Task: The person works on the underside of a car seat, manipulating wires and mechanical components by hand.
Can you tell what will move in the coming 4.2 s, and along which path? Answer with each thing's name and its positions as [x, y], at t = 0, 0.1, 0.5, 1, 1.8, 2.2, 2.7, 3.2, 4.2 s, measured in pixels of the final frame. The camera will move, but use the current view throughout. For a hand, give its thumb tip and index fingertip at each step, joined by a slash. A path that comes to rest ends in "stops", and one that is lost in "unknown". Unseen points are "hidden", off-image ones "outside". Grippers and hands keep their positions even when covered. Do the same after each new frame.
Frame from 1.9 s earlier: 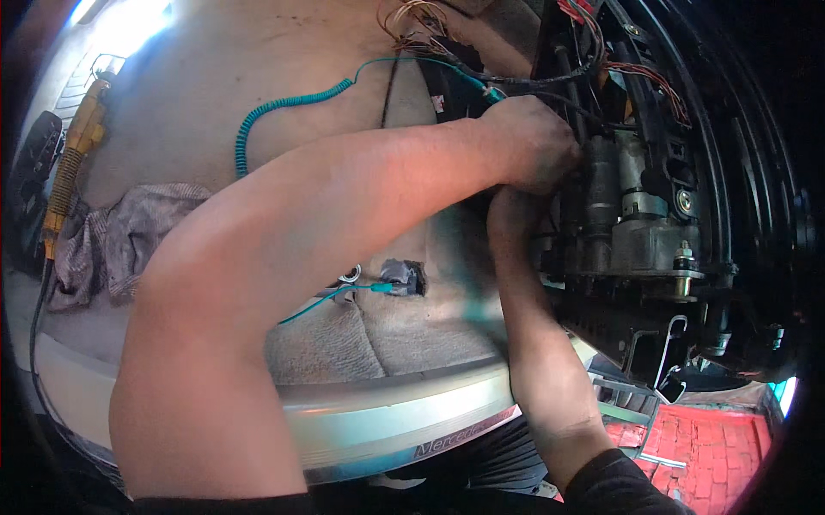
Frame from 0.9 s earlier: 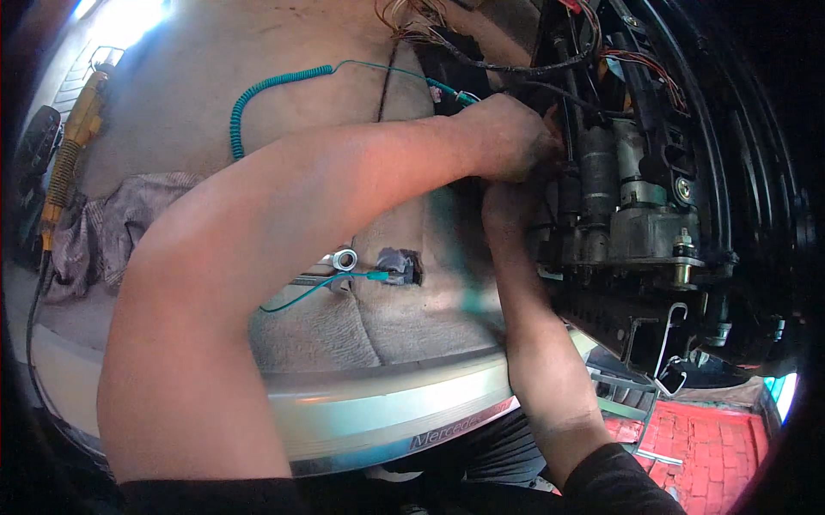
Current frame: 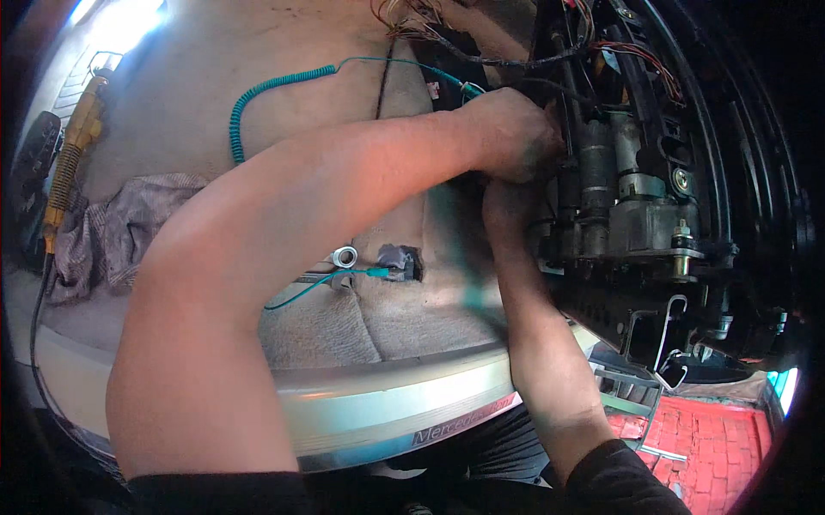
teal circuit tester with coiled cord: [276, 82] [278, 81] [270, 83] [254, 78] [249, 89] [259, 84] [267, 84] [284, 80] [296, 134]
left hand: [531, 162]/[543, 149] [532, 164]/[543, 153] [543, 172]/[543, 162] [536, 169]/[532, 156] [534, 169]/[536, 161] [545, 160]/[550, 145] [535, 162]/[537, 151] [537, 162]/[538, 150] [502, 134]/[496, 118]
right hand: [496, 151]/[529, 136] [498, 151]/[530, 138] [480, 154]/[511, 136] [494, 146]/[530, 136] [489, 146]/[519, 132] [497, 144]/[523, 134] [511, 168]/[529, 158] [510, 164]/[525, 154] [523, 161]/[541, 153]

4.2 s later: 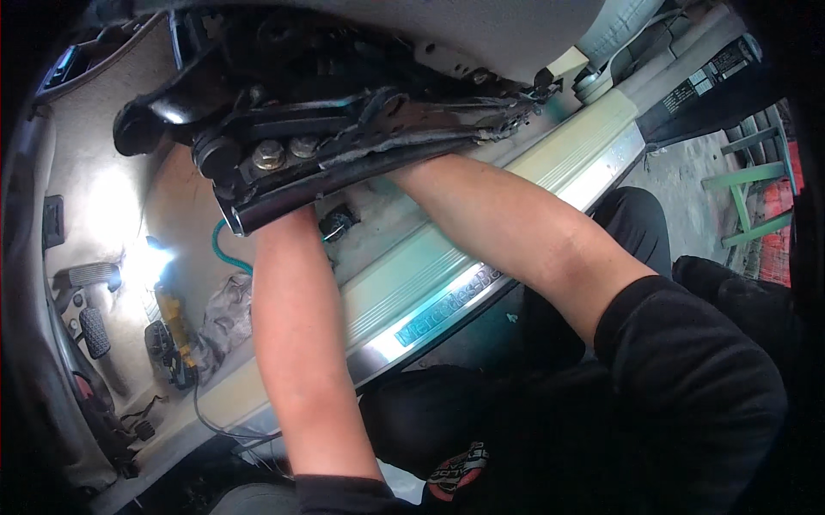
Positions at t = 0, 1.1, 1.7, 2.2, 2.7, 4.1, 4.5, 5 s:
teal circuit tester with coiled cord: [218, 239] [220, 218] [220, 223] [221, 209] stops
left hand: [297, 109]/[295, 100] [341, 82]/[344, 70] [333, 69]/[341, 58] [338, 70]/[348, 60] [325, 80]/[338, 61] [337, 72]/[341, 63] [340, 68]/[347, 59] [346, 59]/[350, 50]
right hand: [344, 88]/[357, 62] [360, 70]/[352, 53] [350, 76]/[339, 53] [352, 57]/[350, 70] [351, 42]/[349, 51] [357, 62]/[359, 73] [357, 62]/[360, 82] [346, 66]/[361, 71]

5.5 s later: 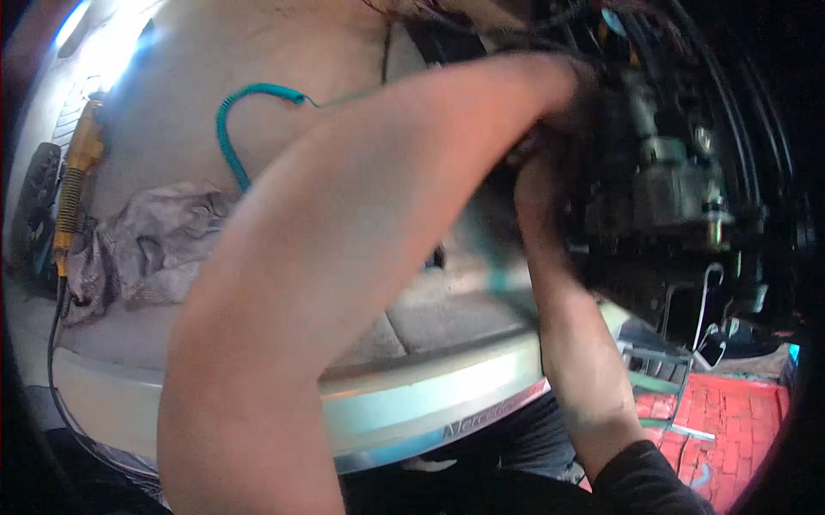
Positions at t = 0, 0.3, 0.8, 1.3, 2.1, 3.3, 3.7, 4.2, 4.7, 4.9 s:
teal circuit tester with coiled cord: [251, 89] [250, 91] [225, 102] [240, 92] [246, 86] [255, 95] [239, 90] [227, 76] [236, 91] [235, 93]
left hand: [571, 118]/[566, 104] [571, 100]/[566, 89] [565, 93]/[561, 80] [569, 107]/[570, 95] [567, 108]/[563, 104] [568, 118]/[570, 110] [524, 102]/[527, 94] [513, 114]/[527, 108] [560, 127]/[562, 139] [545, 124]/[537, 135]
right hand: [537, 124]/[529, 121] [554, 125]/[534, 121] [533, 125]/[520, 120] [543, 122]/[533, 117] [548, 121]/[535, 115] [561, 127]/[549, 112] [563, 125]/[551, 123] stops

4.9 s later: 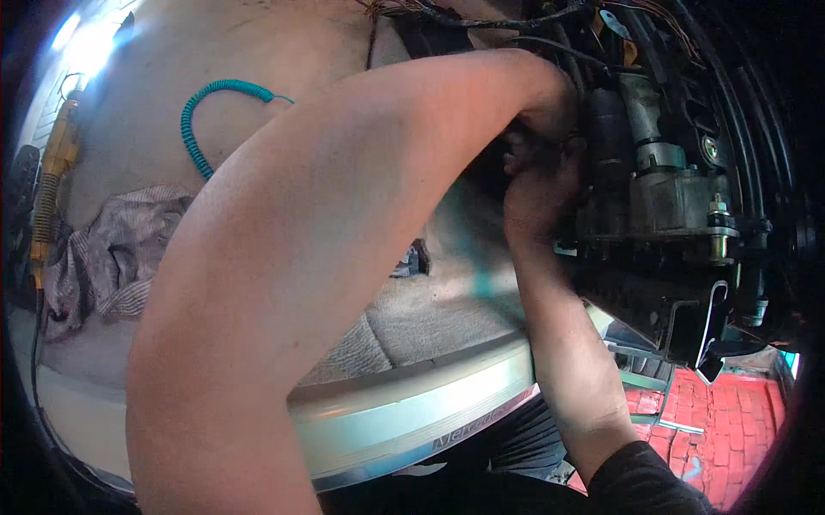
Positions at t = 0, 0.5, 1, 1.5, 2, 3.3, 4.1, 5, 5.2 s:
teal circuit tester with coiled cord: [222, 85] [220, 78] [223, 82] [218, 83] [244, 78] [223, 77] [224, 97] stops
left hand: [542, 129]/[533, 140] [539, 131]/[542, 128] [508, 126]/[523, 127] [542, 123]/[535, 141] [528, 133]/[532, 129] [565, 137]/[560, 129] [560, 136]/[560, 146] [560, 133]/[545, 153] [555, 127]/[542, 150]
right hand: [555, 134]/[540, 129] [551, 140]/[536, 136] [553, 138]/[535, 141] [567, 135]/[545, 130] [565, 141]/[549, 134] [549, 151]/[560, 141] [559, 151]/[549, 136] [567, 137]/[541, 127] [561, 136]/[547, 133]

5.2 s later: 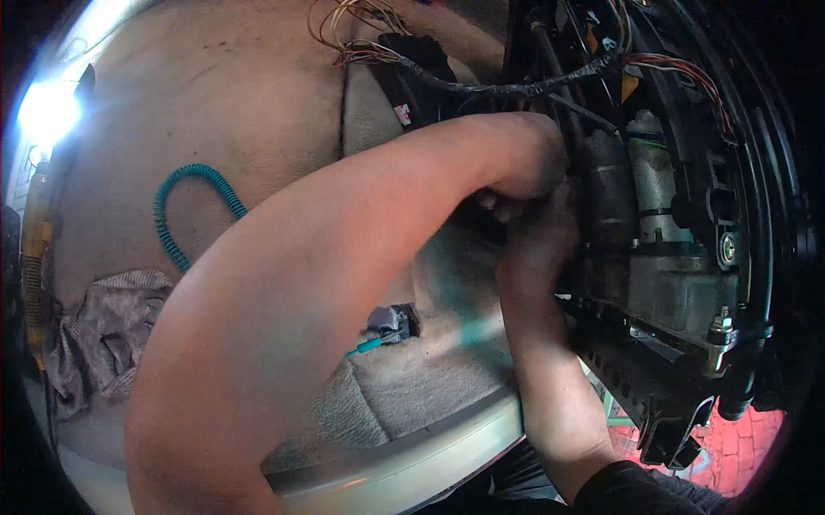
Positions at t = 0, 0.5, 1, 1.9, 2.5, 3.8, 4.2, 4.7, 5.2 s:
teal circuit tester with coiled cord: [191, 170] [193, 166] [185, 153] [198, 170] [205, 190] [194, 182] [194, 182] [235, 208] [235, 213]
left hand: [546, 172]/[532, 196] [545, 181]/[536, 200] [526, 183]/[532, 175] [552, 170]/[545, 183] [543, 172]/[540, 186] [543, 165]/[530, 180] [547, 162]/[538, 181] [556, 161]/[549, 175] [552, 158]/[548, 173]
right hand: [552, 175]/[536, 168] [533, 187]/[540, 169] [523, 195]/[546, 172] [559, 184]/[550, 166] [566, 183]/[531, 163] [550, 184]/[541, 166] [561, 173]/[540, 153] [549, 182]/[533, 162] [547, 183]/[537, 165]

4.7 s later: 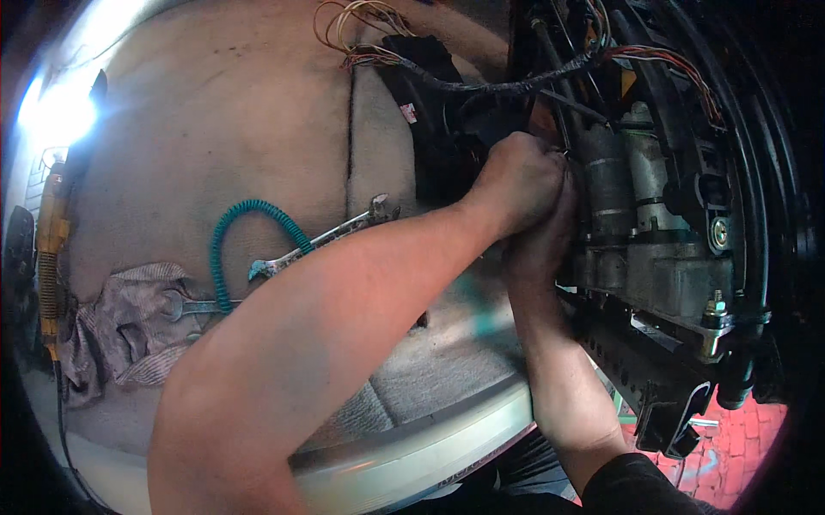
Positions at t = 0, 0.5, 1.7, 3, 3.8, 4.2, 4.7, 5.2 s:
teal circuit tester with coiled cord: [250, 205] [251, 209] [253, 224] [224, 202] [226, 193] [223, 191] [232, 188] [234, 193]
left hand: [560, 157]/[554, 170] [555, 153]/[553, 169] [561, 153]/[551, 162] [548, 149]/[553, 139] [562, 156]/[550, 145] [533, 156]/[525, 142] [539, 157]/[533, 146] [539, 176]/[540, 160]
right hand: [554, 178]/[539, 158] [552, 178]/[543, 161] [527, 184]/[554, 158] [534, 169]/[555, 150] [542, 161]/[532, 152] [541, 162]/[534, 153] [535, 166]/[537, 154] [498, 172]/[520, 154]

